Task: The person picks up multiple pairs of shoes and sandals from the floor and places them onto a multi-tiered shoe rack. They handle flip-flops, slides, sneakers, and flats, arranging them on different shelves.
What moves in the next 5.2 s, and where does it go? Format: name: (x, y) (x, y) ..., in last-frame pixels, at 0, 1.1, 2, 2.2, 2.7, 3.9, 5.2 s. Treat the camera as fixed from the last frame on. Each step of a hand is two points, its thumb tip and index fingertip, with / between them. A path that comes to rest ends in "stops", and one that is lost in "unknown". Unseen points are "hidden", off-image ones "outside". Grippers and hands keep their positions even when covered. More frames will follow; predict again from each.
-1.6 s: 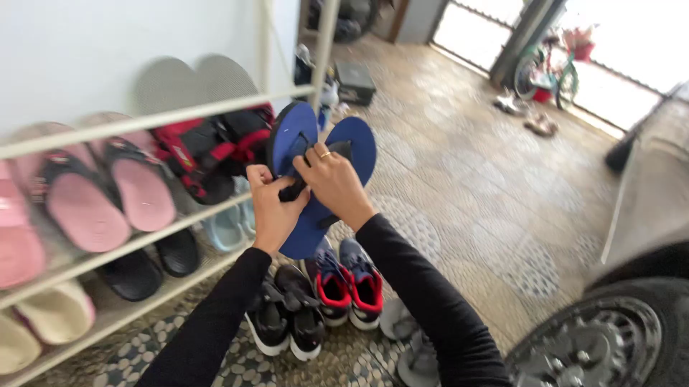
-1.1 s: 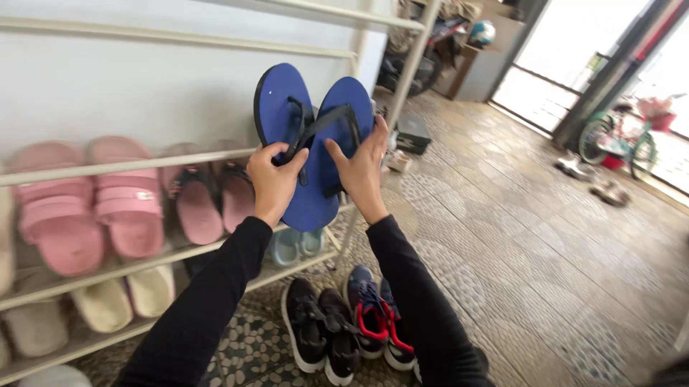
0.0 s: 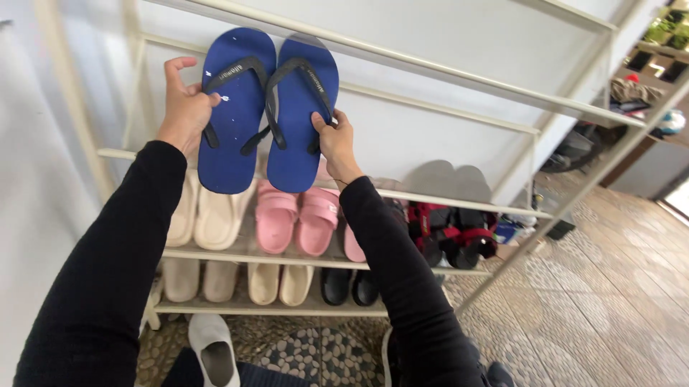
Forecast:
blue flip-flop: (234, 110) (186, 83) (170, 102) stops
blue flip-flop: (301, 114) (245, 95) (236, 89) (235, 106) stops
dark grey flip-flop: outside outside outside outside outside outside (522, 266)
dark grey flip-flop: hidden hidden hidden hidden hidden outside (573, 268)
left hand: (218, 100)/(197, 65) (150, 69)/(147, 46) (231, 109)/(209, 64) (305, 128)/(309, 128) (457, 214)/(455, 215) outside (560, 270)/(586, 266)
right hand: (315, 112)/(324, 108) (252, 98)/(273, 96) (261, 119)/(286, 108) (312, 131)/(320, 129) (462, 208)/(463, 207) outside (581, 283)/(568, 274)

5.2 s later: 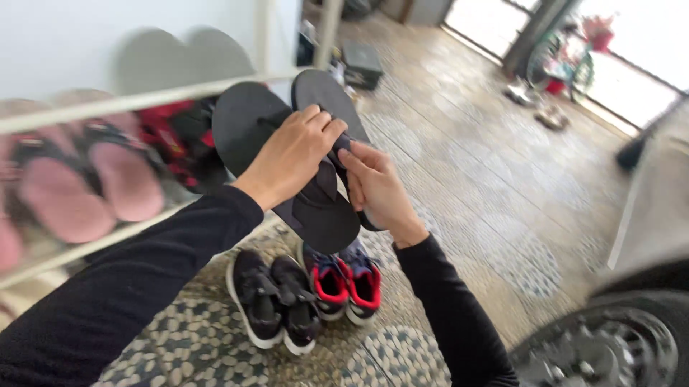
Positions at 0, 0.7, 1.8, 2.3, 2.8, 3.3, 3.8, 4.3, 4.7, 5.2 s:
dark grey flip-flop: (339, 134) outside hidden hidden hidden hidden hidden hidden hidden hidden
left hand: (317, 147)/(339, 131) outside unknown
right hand: (342, 153)/(332, 145) outside unknown

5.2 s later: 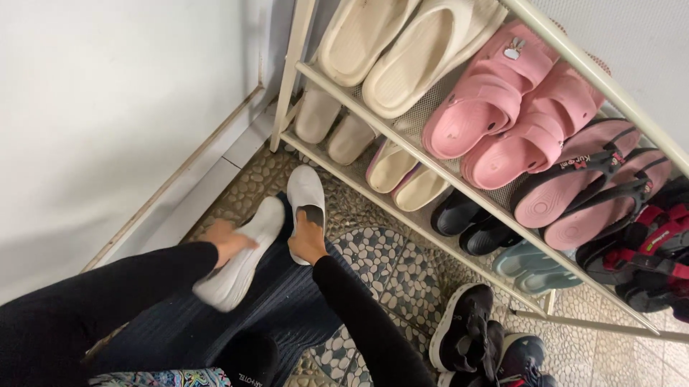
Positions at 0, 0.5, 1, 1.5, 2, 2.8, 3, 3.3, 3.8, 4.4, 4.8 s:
white slip-on shoe: (241, 255) (287, 205) (302, 220) (425, 305) hidden outside outside outside outside outside outside
white slip-on shoe: (306, 210) (323, 215) (330, 226) (457, 282) hidden outside outside outside outside outside outside
left hand: (255, 244)/(235, 232) (282, 230)/(265, 196) (284, 253)/(280, 257) (331, 295)/(331, 293) (493, 318)/(502, 335) (646, 192)/(646, 191) (673, 147)/(669, 150) (675, 110)/(673, 111) (659, 111)/(655, 115) (652, 108)/(657, 106) (639, 99)/(650, 98)
right hand: (294, 238)/(299, 220) (301, 235)/(309, 219) (305, 237)/(309, 228) (368, 273)/(368, 253) (596, 330)/(613, 296) outside outside outside outside outside outside

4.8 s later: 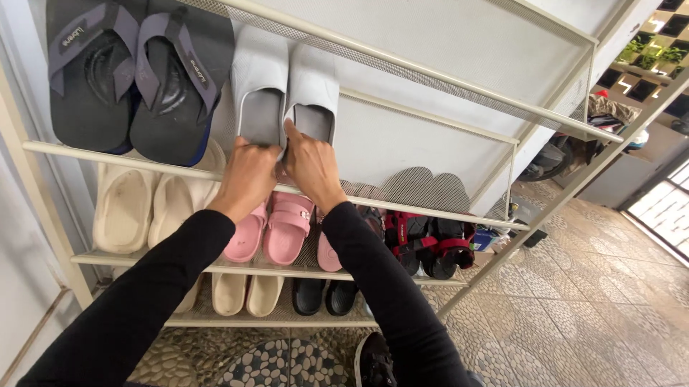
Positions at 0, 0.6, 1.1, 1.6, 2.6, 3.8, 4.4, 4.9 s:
white slip-on shoe: (259, 91) (264, 100) (259, 118) (323, 166) stops
white slip-on shoe: (312, 105) (314, 114) (309, 119) (376, 179) stops
black sneaker: (372, 361) (372, 361) (372, 361) (372, 361) (379, 373) (430, 337) (422, 214) (390, 152)
black sneaker: outside outside outside outside outside (466, 371) (476, 244) (439, 174)
left hand: (271, 163)/(278, 160) (272, 172)/(273, 163) (289, 203)/(300, 143) (381, 240)/(392, 186) outside outside (432, 288)/(439, 280) (403, 205)/(407, 205)
right hand: (294, 147)/(286, 120) (288, 153)/(284, 129) (285, 176)/(299, 136) (373, 214)/(388, 188) outside outside (457, 310)/(442, 290) (427, 228)/(413, 212)

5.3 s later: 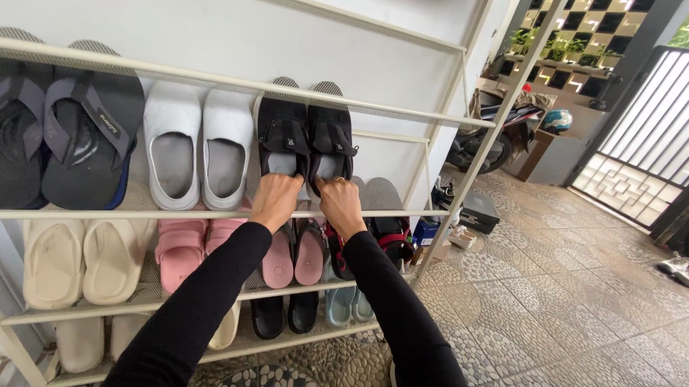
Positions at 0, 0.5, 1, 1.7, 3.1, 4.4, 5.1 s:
black sneaker: (282, 138) (279, 139) (276, 141) (274, 142) hidden hidden (267, 146)
black sneaker: (329, 142) (327, 147) (323, 146) (318, 149) hidden hidden (304, 135)
navy and red sneaker: (399, 377) (399, 377) (399, 377) hidden (425, 378) (468, 301) (418, 154)
navy and red sneaker: hidden hidden hidden hidden outside (505, 327) (480, 186)
left hand: (290, 186)/(297, 183) (289, 194)/(297, 181) (302, 200)/(290, 184) (305, 196)/(277, 173) (427, 383)/outside (470, 360)/(470, 343) (420, 243)/(422, 208)
right hand: (326, 193)/(318, 185) (324, 197)/(314, 189) (313, 204)/(315, 180) (334, 183)/(334, 149) outside (484, 347)/(485, 344) (447, 223)/(457, 201)

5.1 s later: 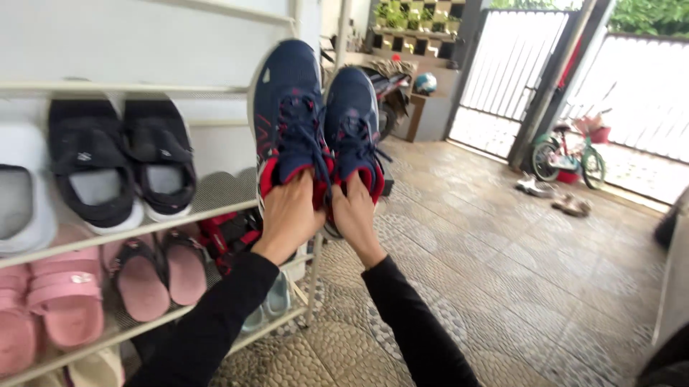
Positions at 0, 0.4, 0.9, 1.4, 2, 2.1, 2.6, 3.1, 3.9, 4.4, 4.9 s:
navy and red sneaker: (289, 127) (239, 48) (253, 6) (256, 13) (254, 14) (256, 14) (259, 68) (271, 105) (313, 45) outside (268, 11)
navy and red sneaker: (352, 145) (309, 70) (312, 25) (310, 20) (306, 27) (308, 25) (312, 64) (322, 101) (378, 52) (350, 8) (326, 17)
left hand: (318, 208)/(312, 177) (288, 115)/(276, 81) (292, 48)/(283, 22) (296, 50)/(285, 29) (307, 69)/(278, 59) (310, 70)/(283, 63) (295, 128)/(287, 109) (301, 149)/(298, 137) (378, 74)/(354, 72) (335, 23)/(321, 18) (312, 35)/(300, 36)
right hand: (335, 185)/(342, 164) (301, 89)/(301, 79) (306, 29)/(302, 29) (307, 21)/(304, 21) (295, 42)/(299, 44) (298, 41)/(301, 42) (300, 92)/(306, 90) (313, 121)/(309, 106) (368, 54)/(355, 49) (341, 8)/(328, 2) (312, 11)/(305, 15)

